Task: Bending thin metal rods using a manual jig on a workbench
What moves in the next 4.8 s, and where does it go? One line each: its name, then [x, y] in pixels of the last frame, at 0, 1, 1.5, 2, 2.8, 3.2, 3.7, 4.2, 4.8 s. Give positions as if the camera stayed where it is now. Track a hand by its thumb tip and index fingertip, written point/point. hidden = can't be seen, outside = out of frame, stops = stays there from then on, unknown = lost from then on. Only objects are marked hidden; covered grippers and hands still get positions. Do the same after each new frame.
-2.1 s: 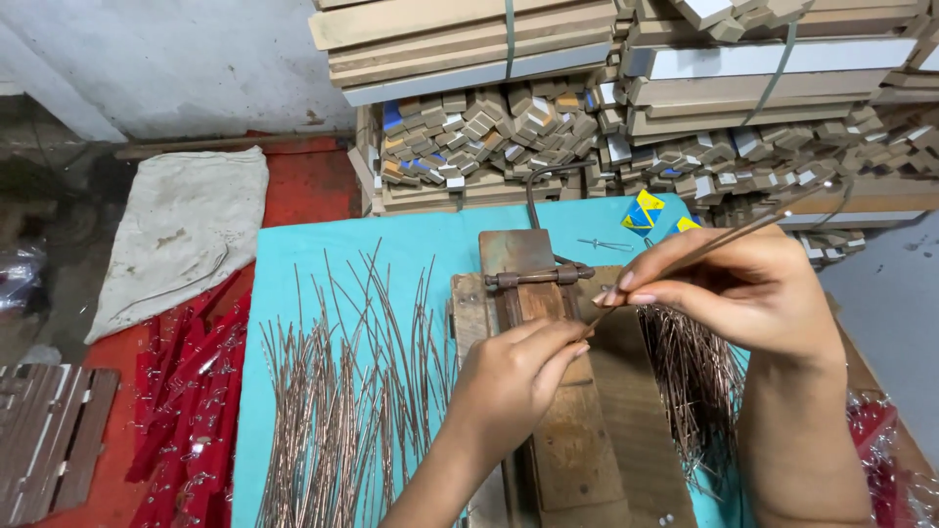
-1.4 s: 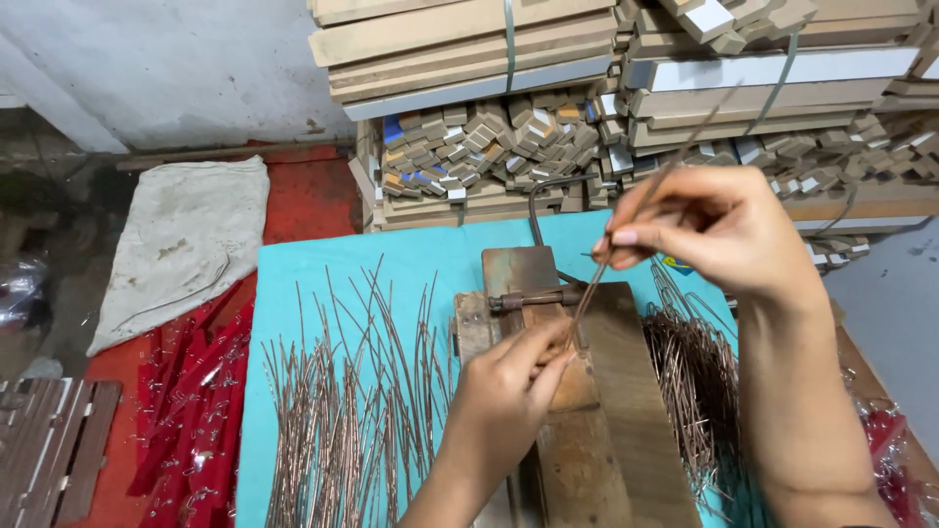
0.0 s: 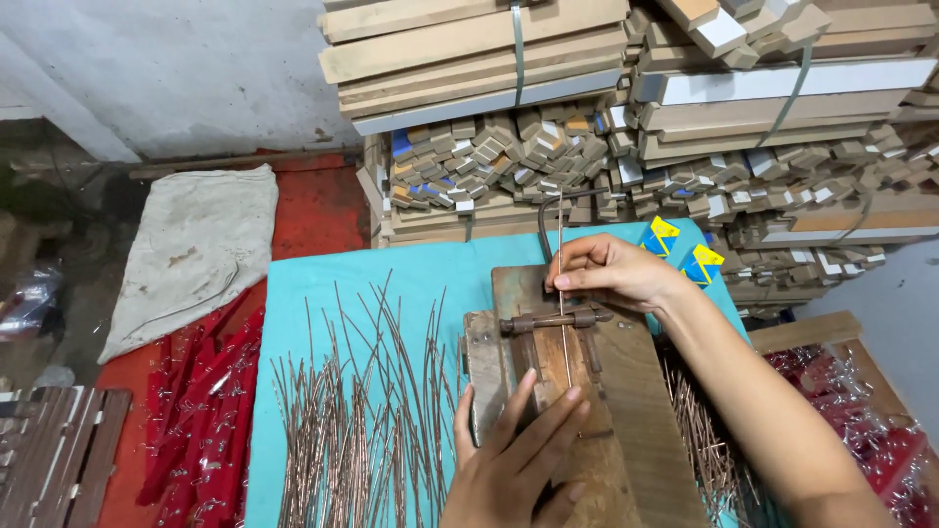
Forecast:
curved metal jig lever: [541, 211] [572, 105] [734, 340] [725, 357] [547, 185] [539, 214] stops
small bunch of thin copper rods: [562, 293] [552, 315] [564, 378] [571, 375] [566, 365] [570, 360] [569, 332] [616, 195] hidden
left hand: [586, 477]/[583, 404] [608, 514]/[574, 409] [620, 510]/[560, 407] [612, 515]/[611, 429] [614, 514]/[612, 426] [608, 509]/[608, 424] [583, 508]/[591, 454] [396, 492]/[366, 475] [374, 489]/[369, 485]
right hand: [558, 286]/[546, 281] [592, 67]/[583, 67] [810, 510]/[815, 524] outside [535, 204]/[546, 186] [584, 327]/[630, 348] [580, 336]/[603, 358] [623, 220]/[640, 254] [730, 411]/[748, 414]

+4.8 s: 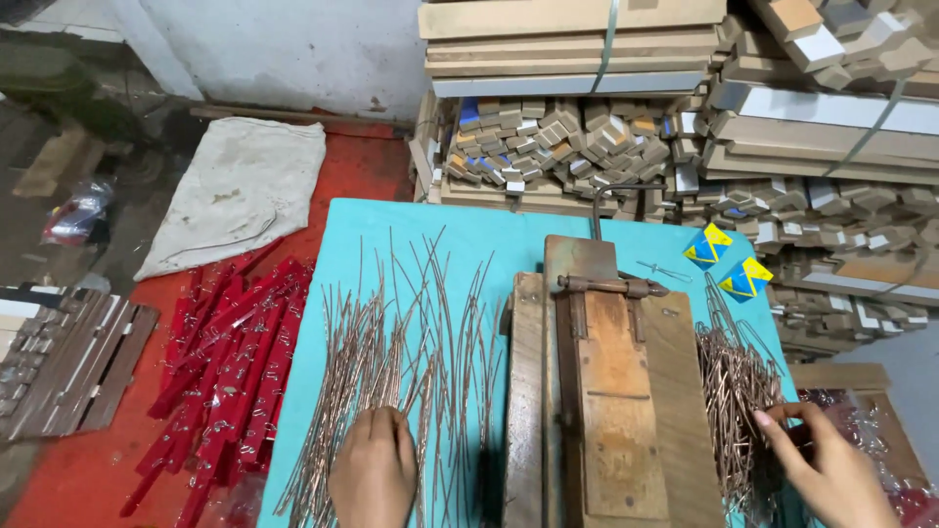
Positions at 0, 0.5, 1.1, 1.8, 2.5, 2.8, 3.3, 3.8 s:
small bunch of thin copper rods: hidden [415, 384] [891, 260] [715, 283] [709, 247] [677, 250] [665, 162] [615, 210]
left hand: [400, 422]/[395, 419] [411, 401]/[415, 377] [800, 313]/[814, 291] [694, 309]/[705, 287] [655, 326]/[669, 303] [645, 324]/[654, 307] [582, 324]/[600, 291] [552, 378]/[578, 339]
right hand: [760, 416]/[775, 426] [725, 420]/[718, 385] outside/[875, 197] [728, 286]/[679, 263] [690, 265]/[690, 253] [676, 263]/[664, 245] [667, 147]/[661, 145] [621, 171]/[617, 171]

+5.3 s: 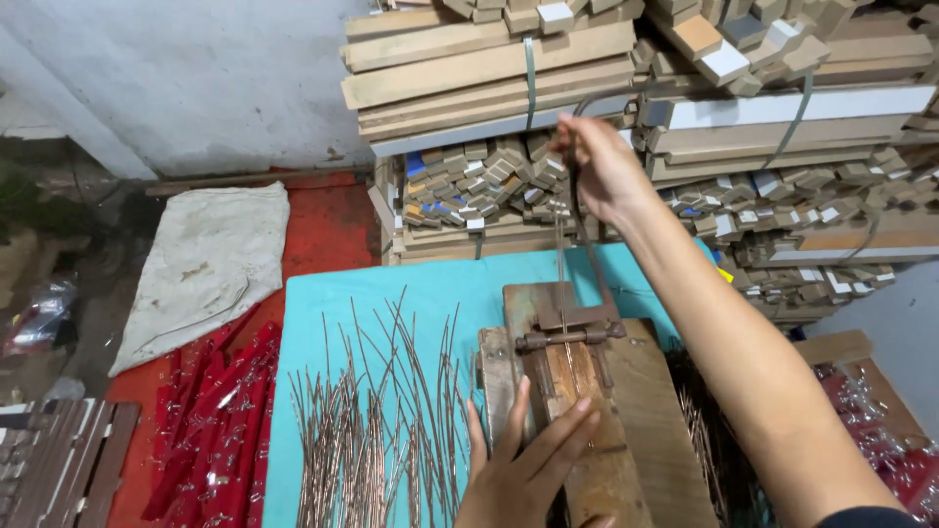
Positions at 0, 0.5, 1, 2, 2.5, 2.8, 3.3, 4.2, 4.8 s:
curved metal jig lever: [574, 169] [736, 255] [639, 244] [562, 236] stops
small bunch of thin copper rods: [565, 315] [588, 384] [589, 405] [576, 384] [579, 383] [573, 353] [724, 338] hidden hidden
left hand: [618, 522]/[594, 414] [624, 521]/[554, 407] outside/[618, 446] [602, 522]/[595, 443] [590, 514]/[595, 444] [513, 504]/[496, 441] [389, 510]/[377, 496] [374, 506]/[360, 489] [399, 494]/[391, 458]
right hand: [562, 120]/[565, 127] [861, 425]/[866, 394] unknown

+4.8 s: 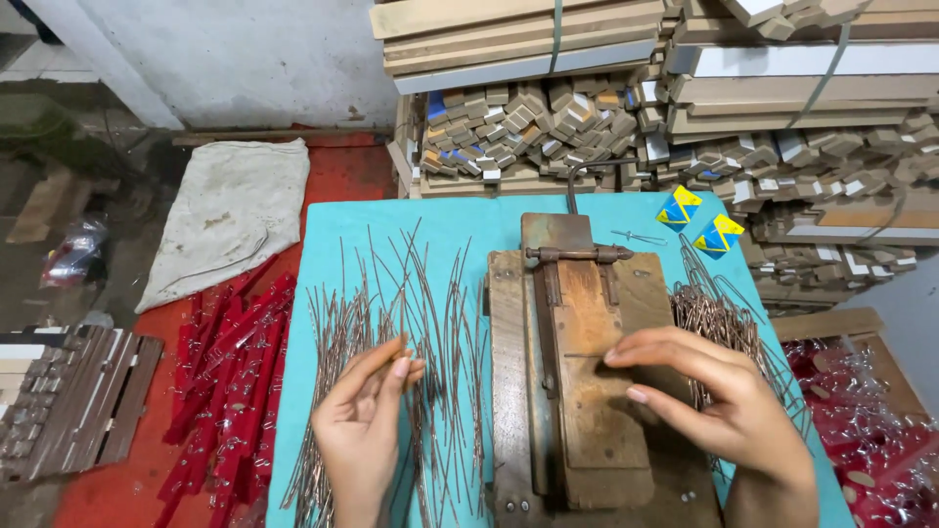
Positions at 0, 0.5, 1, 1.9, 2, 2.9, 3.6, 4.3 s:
curved metal jig lever: [571, 177] [571, 177] [571, 177] [571, 177] [571, 177] [571, 177] [571, 177] [582, 129]
small bunch of thin copper rods: [405, 345] [641, 226] [649, 226] [593, 174] [591, 182] [573, 223] [580, 233] [576, 232]
left hand: [406, 372]/[400, 341] [614, 239]/[632, 223] [645, 235]/[661, 204] [536, 342]/[556, 318] [535, 343]/[554, 319] [586, 375]/[598, 315] [593, 411]/[607, 332] [598, 395]/[606, 331]
right hand: [634, 394]/[615, 366] [613, 333]/[598, 277] [614, 283]/[611, 265] [586, 188]/[580, 190] [587, 188]/[581, 190] [573, 247]/[562, 253] [560, 201]/[554, 210] [572, 114]/[572, 127]

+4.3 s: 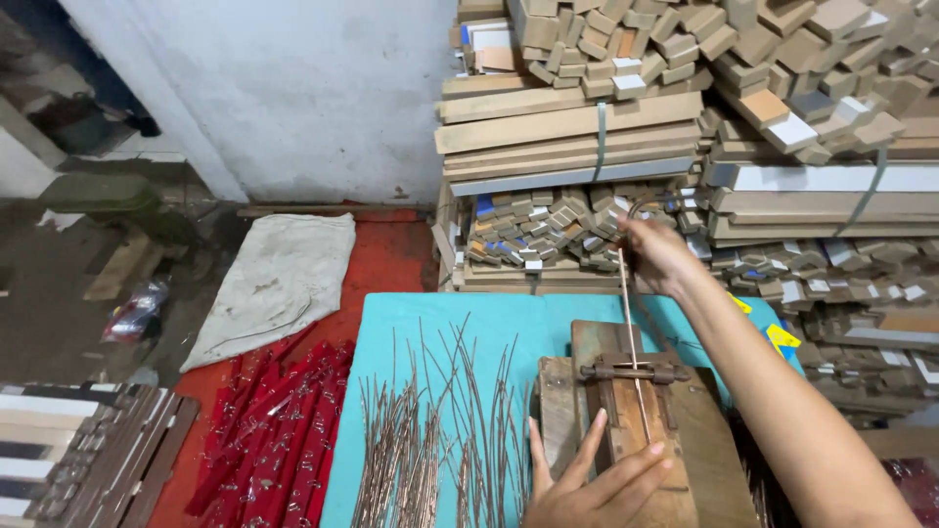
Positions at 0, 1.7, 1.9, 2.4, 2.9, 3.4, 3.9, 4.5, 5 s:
curved metal jig lever: [628, 235] [784, 434] [790, 377] [686, 195] [617, 284] [613, 273] stops
small bunch of thin copper rods: [632, 349] [643, 421] [641, 418] [641, 410] [639, 404] [637, 404] [752, 331] hidden hidden
left hand: outside/[668, 457] outside/[664, 452] outside/[656, 452] outside/[649, 451] outside/[646, 450] outside/[642, 439] [435, 518]/[418, 492] outside outside
right hand: [618, 222]/[618, 232] outside outside [677, 143]/[688, 156] [608, 290]/[614, 280] [636, 362]/[627, 361] [797, 283]/[782, 269] [787, 445]/[770, 429] [807, 515]/[782, 472]

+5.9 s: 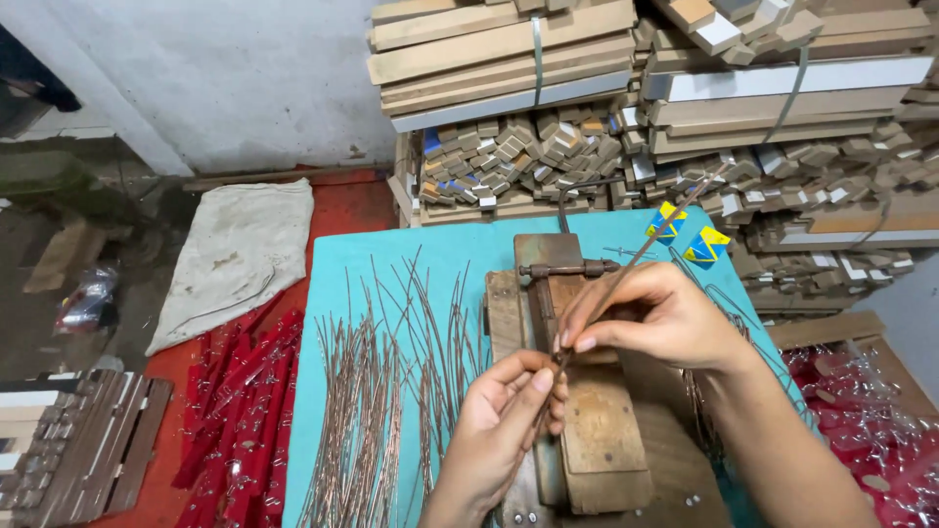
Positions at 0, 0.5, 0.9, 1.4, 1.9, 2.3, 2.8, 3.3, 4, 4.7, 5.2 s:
curved metal jig lever: [560, 198] [560, 198] [560, 198] [560, 198] [560, 198] [560, 198] [560, 198] [558, 194] [625, 79] [704, 350] [683, 128]
small bunch of thin copper rods: [602, 305] [601, 198] [578, 160] [569, 186] [560, 228] [564, 248] [564, 247] [554, 246] [566, 254] [577, 321] [563, 310]
left hand: [549, 377]/[557, 375] [552, 364]/[563, 332] [538, 374]/[553, 360] [542, 381]/[557, 363] [557, 386]/[561, 345] [576, 394]/[582, 335] [577, 395]/[580, 327] [576, 392]/[582, 336] [564, 385]/[582, 327] [588, 432]/[587, 355] [578, 432]/[574, 351]
right hand: [574, 345]/[571, 343] [609, 173]/[608, 171] [572, 180]/[561, 179] [565, 198]/[559, 197] [560, 239]/[551, 237] [562, 258]/[553, 263] [545, 225]/[538, 244] [581, 185]/[610, 218] [629, 40]/[636, 26] [695, 499]/[694, 516] [686, 117]/[721, 187]

